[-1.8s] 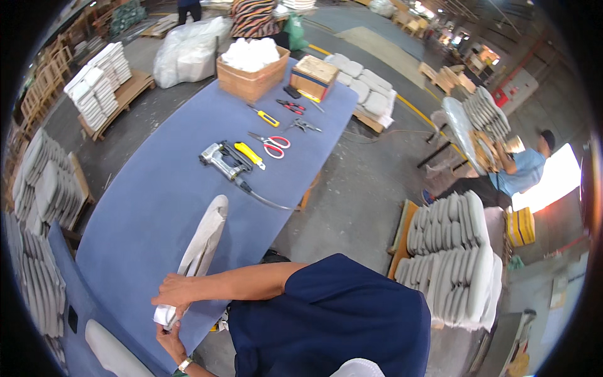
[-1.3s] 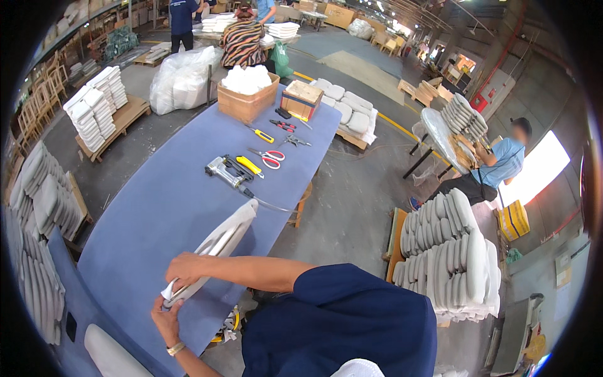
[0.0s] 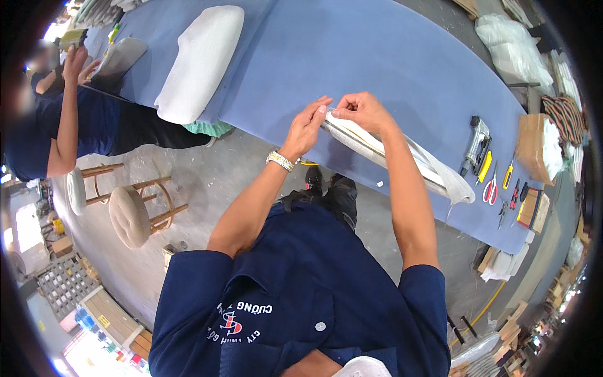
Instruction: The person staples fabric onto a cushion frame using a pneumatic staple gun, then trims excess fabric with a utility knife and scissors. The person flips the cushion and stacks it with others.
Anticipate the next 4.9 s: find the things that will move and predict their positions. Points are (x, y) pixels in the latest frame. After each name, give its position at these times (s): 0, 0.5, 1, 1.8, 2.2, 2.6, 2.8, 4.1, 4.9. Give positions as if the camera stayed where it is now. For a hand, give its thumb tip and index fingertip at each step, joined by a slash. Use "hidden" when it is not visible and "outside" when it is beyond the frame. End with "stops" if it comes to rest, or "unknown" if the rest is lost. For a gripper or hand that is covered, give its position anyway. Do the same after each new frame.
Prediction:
light grey upholstered cushion panel: (400, 158) (400, 149) (400, 149) (406, 148) (407, 148) (406, 146) (406, 145) (401, 147) (374, 165)
left hand: (321, 107)/(328, 101) (319, 100)/(333, 107) (320, 124)/(328, 125) (315, 137)/(325, 132) (312, 138)/(321, 133) (313, 139)/(321, 133) (312, 139)/(320, 132) (316, 129)/(327, 121) (323, 138)/(320, 139)
right hand: (332, 114)/(336, 116) (335, 111)/(334, 106) (330, 129)/(334, 125) (335, 133)/(334, 128) (330, 137)/(328, 134) (328, 137)/(332, 136) (330, 137)/(332, 134) (336, 132)/(330, 120) (441, 173)/(447, 177)

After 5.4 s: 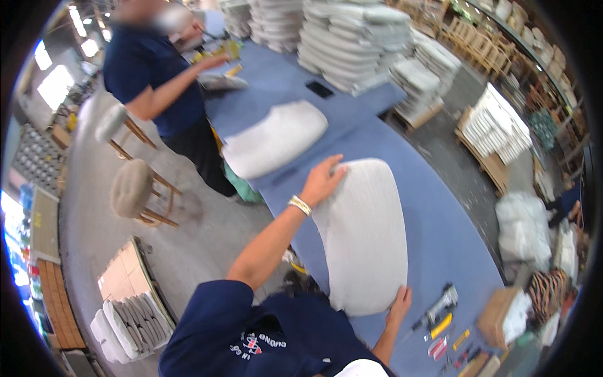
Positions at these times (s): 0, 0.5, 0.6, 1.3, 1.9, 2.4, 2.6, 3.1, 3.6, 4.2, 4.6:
light grey upholstered cushion panel: (363, 236) (330, 235) (330, 237) (332, 241) (320, 246) (320, 236) (308, 235) (209, 281) outside outside hidden
left hand: (345, 174)/(337, 161) (281, 277)/(281, 282) (287, 274)/(290, 280) (309, 289)/(312, 290) (278, 270)/(286, 270) (282, 249)/(282, 251) (281, 244)/(280, 247) (205, 332)/(208, 325) outside unknown
right hand: (401, 288)/(395, 291) (354, 274)/(356, 277) (354, 266)/(358, 268) (356, 183)/(359, 189) (385, 248)/(383, 253) (331, 202)/(331, 202) (297, 201)/(299, 201) (213, 209)/(213, 211) (206, 370)/(210, 366) outside unknown

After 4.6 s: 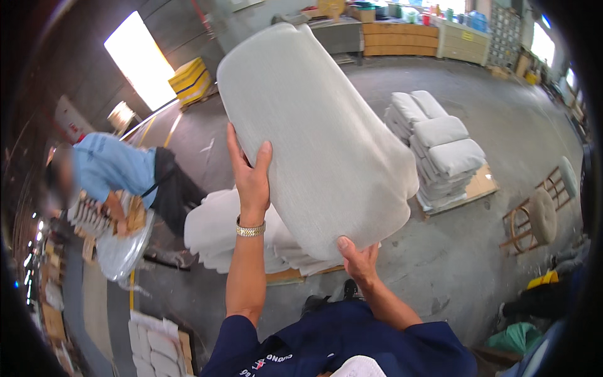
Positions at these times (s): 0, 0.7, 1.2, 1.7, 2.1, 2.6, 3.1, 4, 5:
light grey upholstered cushion panel: (316, 141) (353, 160) hidden hidden hidden hidden hidden hidden hidden
left hand: (270, 143)/(236, 125) (327, 158)/(312, 152) (415, 239)/(414, 228) (470, 327)/(476, 322) (522, 323)/(526, 322) unknown
right hand: (341, 236)/(360, 208) (340, 360)/(336, 365) (396, 357)/(392, 357) (441, 331)/(439, 331) outside outside unknown

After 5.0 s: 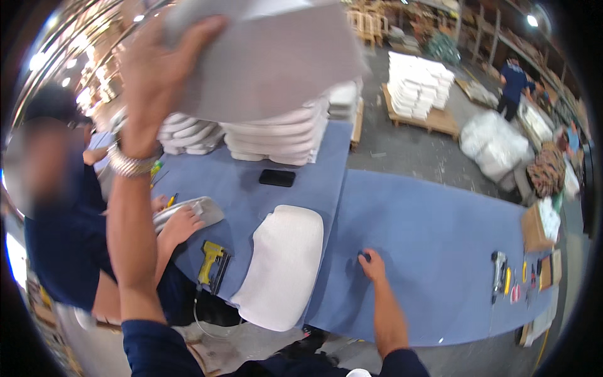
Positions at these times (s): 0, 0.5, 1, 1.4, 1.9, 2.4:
light grey cushion panel with loose fabric: (264, 57) (420, 273) (436, 262) (396, 244) (389, 242) (375, 272)
left hand: (238, 29)/(204, 15) (456, 246)/(448, 219) (487, 232)/(460, 210) (406, 187)/(376, 180) (402, 176)/(365, 170) (368, 222)/(334, 211)
right hand: (358, 258)/(366, 248) outside outside (391, 375)/(387, 375) (470, 343)/(466, 344) (499, 293)/(507, 284)

